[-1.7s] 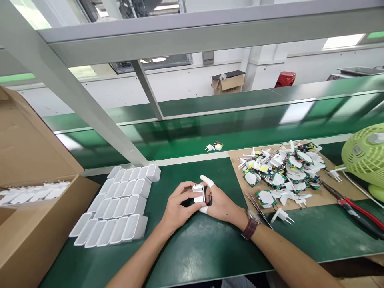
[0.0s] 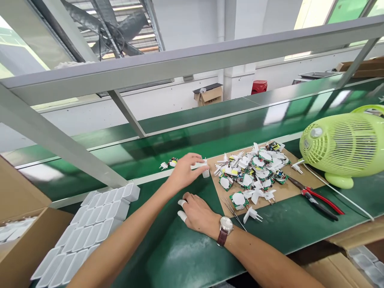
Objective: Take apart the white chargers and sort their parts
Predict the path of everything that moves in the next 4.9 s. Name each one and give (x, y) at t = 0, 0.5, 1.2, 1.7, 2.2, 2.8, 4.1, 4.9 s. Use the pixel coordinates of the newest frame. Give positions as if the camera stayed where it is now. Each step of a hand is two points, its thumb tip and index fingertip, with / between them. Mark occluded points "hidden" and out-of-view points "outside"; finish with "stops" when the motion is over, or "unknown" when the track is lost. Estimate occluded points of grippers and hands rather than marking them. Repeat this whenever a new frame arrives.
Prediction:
circuit board with white plug: (169, 164) (169, 164) (157, 165) (176, 191) (187, 213) (186, 210) (174, 203) (175, 203)
white charger shell: (131, 192) (131, 192) (131, 192) (131, 192) (132, 197) (172, 203) (171, 208) (172, 208)
right hand: (181, 212)/(182, 208) (183, 214)/(185, 215) (185, 214)/(184, 216) (180, 206)/(189, 178) (185, 213)/(188, 195) (197, 212)/(187, 198) (187, 208)/(174, 193) (190, 209)/(174, 192)

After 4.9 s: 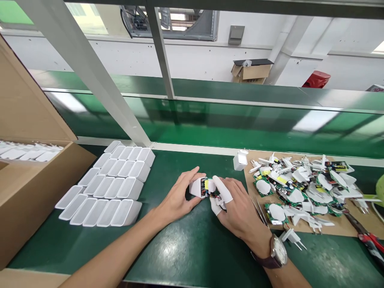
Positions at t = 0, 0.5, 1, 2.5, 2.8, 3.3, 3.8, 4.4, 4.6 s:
circuit board with white plug: (211, 188) (210, 189) (202, 189) (195, 183) (195, 181) (202, 181) (208, 180) (203, 182) (202, 183)
white charger shell: (196, 187) (198, 188) (199, 191) (201, 191) stops
left hand: (202, 194)/(199, 167) (204, 196)/(201, 168) (201, 197)/(199, 168) (191, 182)/(191, 168) (191, 181)/(190, 168) (208, 204)/(194, 175) (203, 195)/(204, 185) (204, 195)/(206, 192) (204, 198)/(208, 193)
right hand: (221, 199)/(213, 176) (219, 197)/(213, 175) (217, 195)/(208, 186) (206, 199)/(201, 183) (206, 199)/(200, 188) (209, 186)/(196, 190) (202, 198)/(211, 175) (199, 201)/(208, 170) (200, 202)/(208, 169)

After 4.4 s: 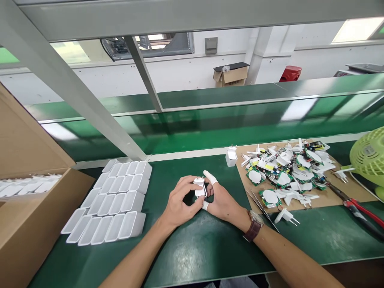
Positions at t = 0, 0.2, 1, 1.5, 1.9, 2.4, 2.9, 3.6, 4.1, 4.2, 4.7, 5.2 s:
white charger: (231, 157) (231, 157) (231, 157) (230, 153) (228, 149) (231, 154) stops
circuit board with white plug: (199, 183) (199, 184) (220, 153) (221, 152) stops
white charger shell: (200, 190) (201, 191) (221, 160) (224, 158) (224, 155) (223, 158) stops
white charger shell: (133, 225) (133, 225) hidden hidden hidden hidden (131, 231) (198, 184) (193, 186) (191, 186) (192, 187) (185, 188)
circuit board with white plug: (254, 176) (254, 176) (254, 176) (254, 176) (254, 176) (254, 176) (254, 176) (254, 176) (220, 197) (209, 191) (211, 182) (209, 183)
left hand: (202, 194)/(203, 190) (202, 197)/(205, 191) (222, 158)/(222, 157) (234, 162)/(232, 131) (230, 156)/(228, 136) (232, 144)/(226, 116) (127, 237)/(125, 228) (200, 197)/(197, 196) (195, 195)/(195, 178) (193, 195)/(192, 177) (196, 199)/(188, 172) (196, 196)/(184, 171)
right hand: (200, 202)/(204, 172) (201, 202)/(204, 171) (201, 194)/(202, 190) (201, 195)/(199, 177) (201, 195)/(199, 177) (204, 195)/(202, 190) (204, 198)/(201, 194) (266, 181)/(250, 175) (221, 186)/(214, 184) (211, 189)/(207, 186) (215, 187)/(207, 173) (217, 190)/(208, 172)

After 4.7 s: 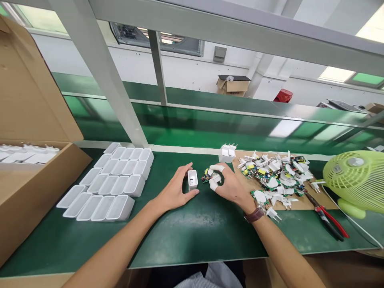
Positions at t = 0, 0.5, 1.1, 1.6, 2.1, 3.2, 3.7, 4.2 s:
white charger shell: (193, 179) (184, 179) (191, 177) (190, 179) (191, 178) (191, 178) (196, 189) (194, 189)
circuit board with white plug: (212, 177) (208, 178) (208, 176) (201, 178) (201, 178) (200, 177) (205, 187) (200, 179)
left hand: (196, 190)/(193, 164) (196, 187)/(187, 163) (192, 185)/(194, 166) (190, 184)/(195, 169) (192, 183)/(197, 169) (193, 183)/(196, 169) (202, 199)/(202, 179) (197, 183)/(194, 170)
right hand: (215, 181)/(209, 168) (215, 185)/(209, 167) (213, 182)/(213, 164) (210, 187)/(204, 169) (210, 187)/(204, 169) (210, 186)/(205, 168) (205, 195)/(201, 179) (205, 193)/(199, 182)

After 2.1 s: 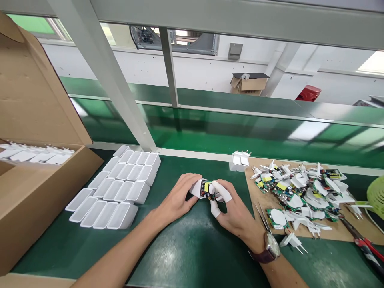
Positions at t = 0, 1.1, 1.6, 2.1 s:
white charger shell: (197, 189) (197, 188) (203, 200) (200, 200)
circuit board with white plug: (208, 190) (208, 189) (210, 201) (203, 193)
left hand: (198, 194)/(204, 179) (200, 194)/(203, 179) (209, 213)/(209, 189) (203, 195)/(201, 178)
right hand: (218, 201)/(211, 181) (218, 200)/(212, 181) (212, 209)/(208, 190) (212, 208)/(206, 194)

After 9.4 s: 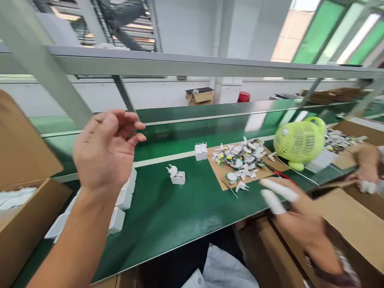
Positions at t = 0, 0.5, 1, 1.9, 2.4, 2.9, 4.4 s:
circuit board with white plug: (173, 170) (171, 174) (173, 181) (170, 181) (170, 178) (173, 171) (181, 169)
left hand: (125, 118)/(129, 118) (182, 184)/(167, 166) (169, 179)/(165, 165) (169, 173)/(171, 176) (168, 172)/(171, 175) (172, 176)/(169, 169) (186, 187)/(177, 176)
right hand: (247, 193)/(242, 182) (184, 185)/(176, 183) (185, 187)/(177, 181) (183, 191)/(179, 185) (182, 189)/(174, 180) (181, 183)/(178, 179) (184, 181)/(183, 178)

